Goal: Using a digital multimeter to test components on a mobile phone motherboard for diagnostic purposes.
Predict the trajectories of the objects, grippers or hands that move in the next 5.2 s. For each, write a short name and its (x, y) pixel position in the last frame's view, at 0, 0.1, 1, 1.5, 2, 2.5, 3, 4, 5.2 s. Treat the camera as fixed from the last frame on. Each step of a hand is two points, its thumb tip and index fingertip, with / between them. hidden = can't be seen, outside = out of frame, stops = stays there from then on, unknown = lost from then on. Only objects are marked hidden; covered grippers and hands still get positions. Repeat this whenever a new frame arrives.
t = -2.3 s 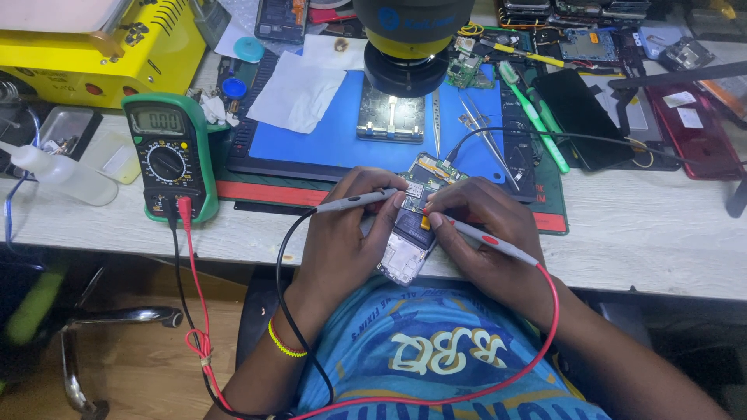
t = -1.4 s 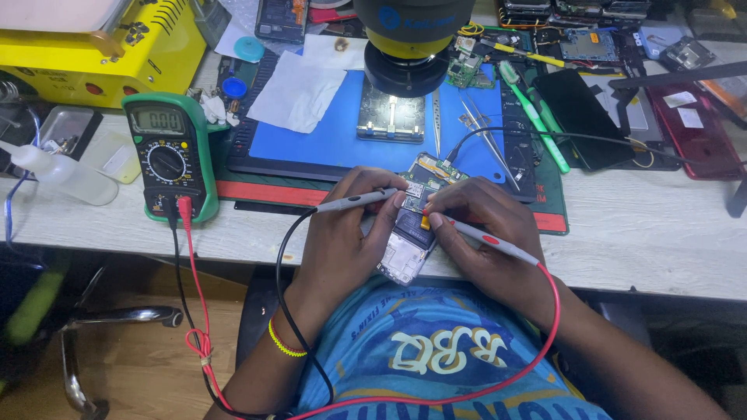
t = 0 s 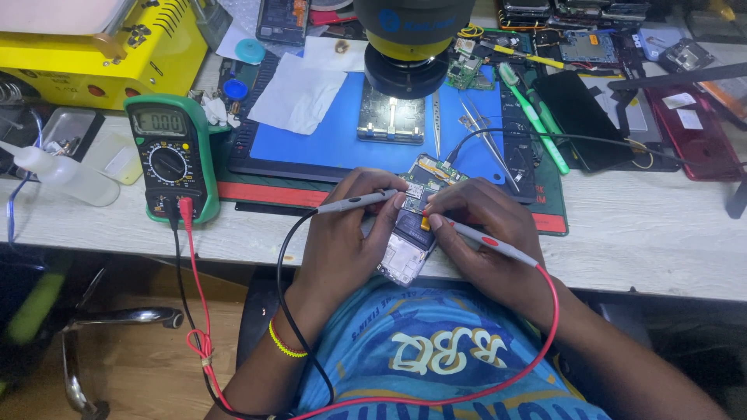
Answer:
grey multimeter probe with red lead: (484, 239) (484, 239) (487, 239) (487, 239) (487, 239) (487, 240) (487, 240) (487, 240) (487, 216)
right hand: (431, 214)/(431, 215) (431, 214)/(431, 216) (432, 215)/(432, 216) (431, 214)/(431, 215) (431, 214)/(431, 215) (431, 215)/(431, 215) (431, 213)/(432, 215) (433, 214)/(431, 215) (439, 207)/(432, 200)

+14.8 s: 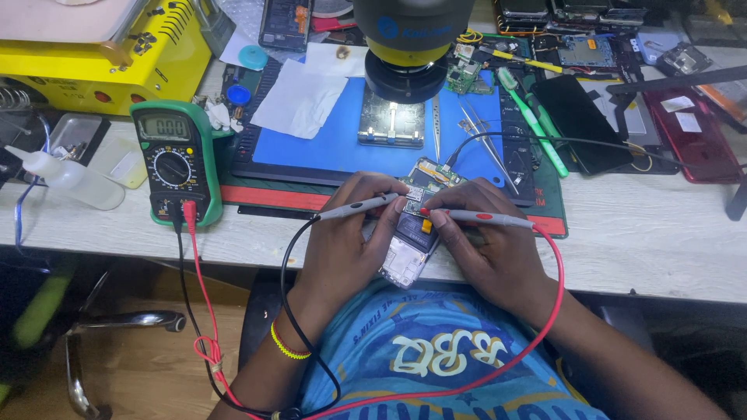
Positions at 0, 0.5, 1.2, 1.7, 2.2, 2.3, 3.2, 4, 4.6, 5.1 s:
grey multimeter probe with red lead: (477, 217) (477, 217) (478, 217) (478, 217) (478, 217) (478, 218) (511, 202) stops
right hand: (436, 212)/(426, 205) (437, 212)/(426, 203) (437, 212)/(425, 205) (437, 212)/(427, 205) (435, 212)/(426, 205) (436, 212)/(426, 206) (468, 196)/(456, 203) (461, 199)/(450, 210) stops

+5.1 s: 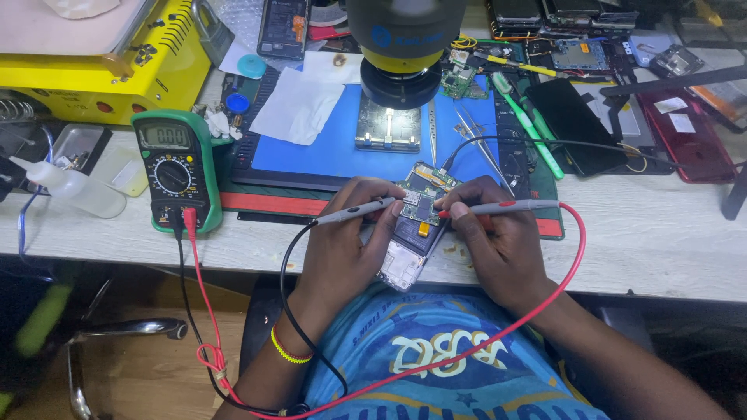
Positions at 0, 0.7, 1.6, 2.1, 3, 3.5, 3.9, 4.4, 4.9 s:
grey multimeter probe with black lead: (358, 210) (369, 221) stops
grey multimeter probe with red lead: (501, 207) (498, 209) (499, 212) (500, 215) (501, 215) (498, 223) stops
left hand: (399, 204)/(403, 193) (411, 220)/(415, 209) (415, 216)/(417, 199) stops

